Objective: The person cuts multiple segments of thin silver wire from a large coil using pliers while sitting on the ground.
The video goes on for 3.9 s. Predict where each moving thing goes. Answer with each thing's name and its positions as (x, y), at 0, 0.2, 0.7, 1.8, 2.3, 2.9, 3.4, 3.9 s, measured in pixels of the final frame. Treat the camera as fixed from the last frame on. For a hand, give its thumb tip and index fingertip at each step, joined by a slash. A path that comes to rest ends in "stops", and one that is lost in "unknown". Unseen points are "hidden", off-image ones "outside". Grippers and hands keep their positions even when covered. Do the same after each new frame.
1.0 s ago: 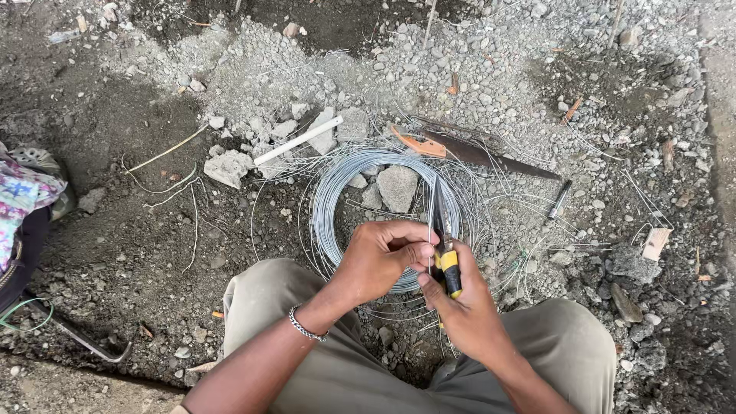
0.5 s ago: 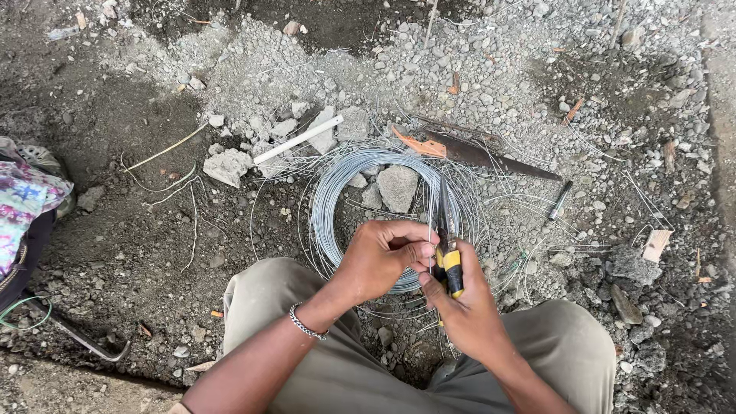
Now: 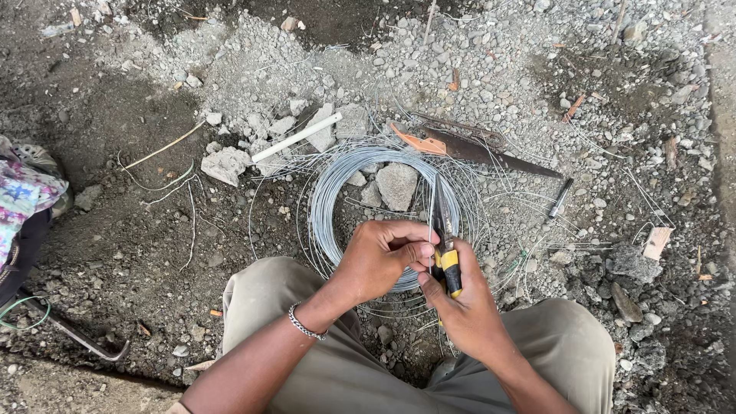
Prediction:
yellow and black cutting pliers: (445, 246) (444, 247) (456, 238) (522, 210) (511, 208) (500, 205) (591, 209) (466, 230)
thin silver wire strand: (431, 236) (430, 237) (444, 240) (455, 214) (303, 113) (386, 233) (465, 230) (440, 188)
left hand: (429, 248)/(436, 240) (429, 249)/(435, 240) (436, 252)/(429, 246) (436, 227)/(440, 231) (293, 101)/(305, 123) (354, 122)/(380, 160) (467, 229)/(468, 242) (440, 194)/(445, 192)
right hand: (422, 277)/(433, 253) (420, 275)/(431, 253) (436, 269)/(441, 252) (510, 206)/(514, 199) unknown

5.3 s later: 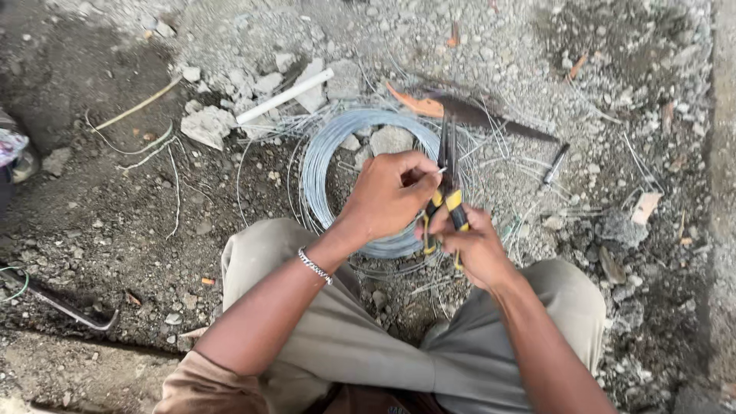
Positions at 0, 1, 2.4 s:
yellow and black cutting pliers: (449, 190) (479, 199) (464, 198)
thin silver wire strand: (435, 174) (377, 230) (448, 177)
left hand: (430, 179)/(431, 180) (405, 164)/(409, 162) (454, 193)/(454, 160)
right hand: (445, 240)/(437, 223) (478, 236)/(467, 229) (435, 221)/(451, 195)

